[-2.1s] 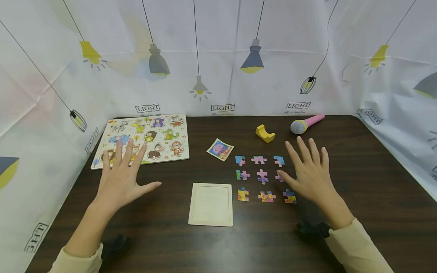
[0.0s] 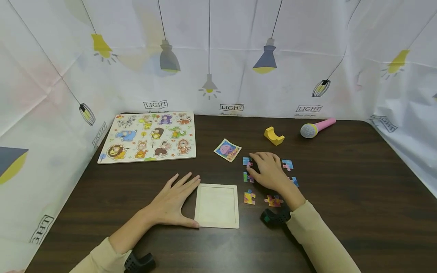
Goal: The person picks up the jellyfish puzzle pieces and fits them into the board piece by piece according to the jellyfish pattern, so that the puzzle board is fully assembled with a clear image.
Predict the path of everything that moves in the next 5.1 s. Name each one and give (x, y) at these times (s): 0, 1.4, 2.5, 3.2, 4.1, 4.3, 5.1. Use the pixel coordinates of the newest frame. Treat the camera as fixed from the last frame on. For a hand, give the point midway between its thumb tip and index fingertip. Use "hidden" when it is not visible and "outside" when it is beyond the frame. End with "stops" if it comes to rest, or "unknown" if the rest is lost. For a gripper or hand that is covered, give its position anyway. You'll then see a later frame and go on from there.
light blue and pink corner puzzle piece: (247, 162) (247, 161) (244, 161) (212, 177) (210, 181) (208, 181) (206, 186)
right hand: (255, 160) (254, 161) (253, 159) (222, 173) (219, 176) (218, 178) (214, 187)

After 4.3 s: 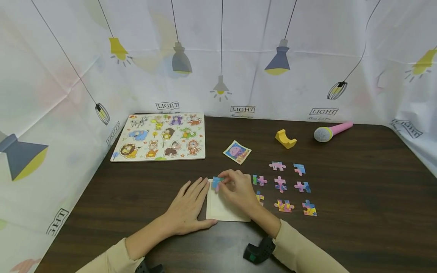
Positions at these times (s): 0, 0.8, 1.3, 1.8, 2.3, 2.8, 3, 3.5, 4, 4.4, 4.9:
right hand: (227, 180) (222, 189) (219, 191) (219, 192) (219, 191) (219, 192) (219, 192) (219, 192) (220, 191) (239, 180) (267, 167)

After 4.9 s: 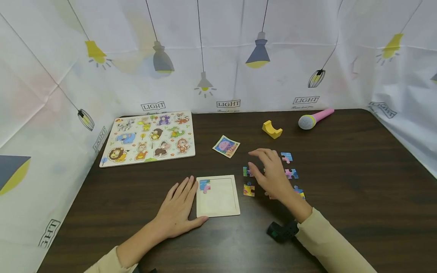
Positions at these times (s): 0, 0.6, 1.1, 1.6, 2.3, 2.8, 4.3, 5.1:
pink puzzle piece with jellyfish eyes: (265, 156) (265, 156) (265, 156) (264, 155) (263, 157) (264, 156) (228, 168) (217, 180)
right hand: (255, 159) (258, 163) (267, 155) (271, 156) (272, 157) (272, 156) (239, 166) (228, 176)

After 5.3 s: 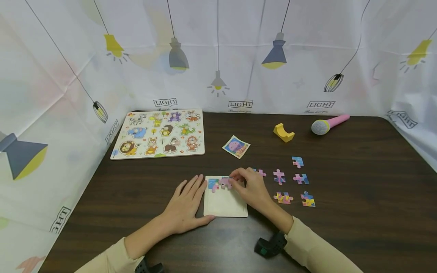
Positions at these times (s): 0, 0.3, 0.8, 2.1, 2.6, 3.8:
right hand: (237, 178) (236, 180) (234, 180) (238, 178) (261, 161) (302, 159)

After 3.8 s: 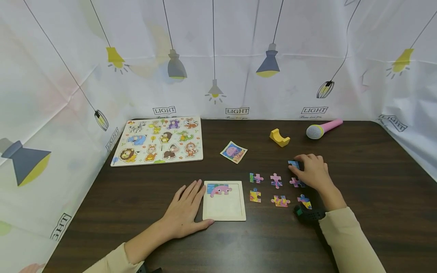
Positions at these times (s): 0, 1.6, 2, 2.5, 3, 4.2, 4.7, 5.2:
blue corner puzzle piece with pink tab: (294, 165) (296, 163) (294, 160) (280, 160) (260, 167) (233, 187) stops
right hand: (298, 162) (303, 159) (302, 156) (288, 155) (269, 163) (240, 183) (240, 185) (237, 188)

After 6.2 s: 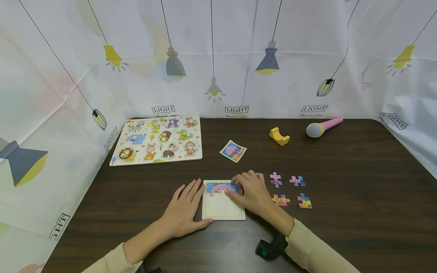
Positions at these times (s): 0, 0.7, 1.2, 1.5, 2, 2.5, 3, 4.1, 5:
green and pink edge puzzle piece: (255, 177) (255, 177) (255, 177) (255, 177) (255, 177) (255, 177) (256, 176) (249, 177) (227, 189)
right hand: (236, 186) (240, 187) (253, 176) (261, 172) (264, 174) (262, 175) (263, 176) (257, 173) (236, 185)

